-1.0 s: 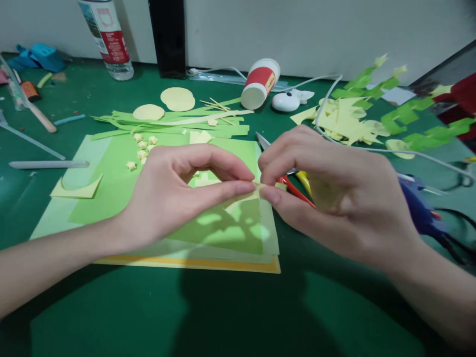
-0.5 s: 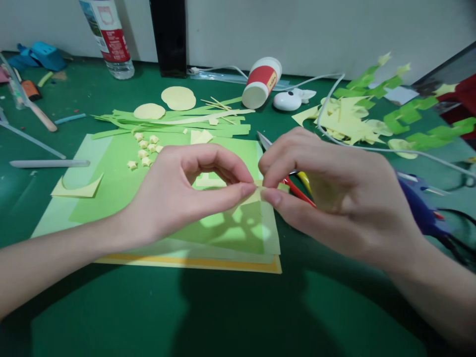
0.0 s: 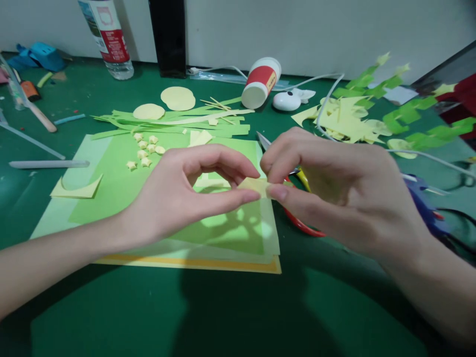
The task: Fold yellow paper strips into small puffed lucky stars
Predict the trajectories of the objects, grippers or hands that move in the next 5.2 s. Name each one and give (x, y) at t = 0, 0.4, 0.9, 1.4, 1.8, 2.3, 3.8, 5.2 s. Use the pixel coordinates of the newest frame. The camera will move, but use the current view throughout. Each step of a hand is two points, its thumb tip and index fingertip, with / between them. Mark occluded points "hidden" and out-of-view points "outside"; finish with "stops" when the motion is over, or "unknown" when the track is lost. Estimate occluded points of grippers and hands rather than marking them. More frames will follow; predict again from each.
pale yellow paper strip: (257, 185) (258, 187) (258, 187) (256, 187) (258, 185) (251, 211) (248, 204) (243, 198)
left hand: (261, 195)/(258, 182) (257, 196)/(254, 188) (254, 194)/(256, 186) (253, 186)/(261, 168) (250, 191)/(258, 181) (250, 203)/(245, 215) (252, 189)/(245, 203) (238, 186)/(227, 221)
right hand: (273, 186)/(296, 201) (270, 188)/(298, 202) (271, 186)/(300, 202) (264, 187)/(288, 202) (254, 194)/(277, 206) (254, 210)/(273, 225) (254, 192)/(260, 204) (250, 182)/(266, 195)

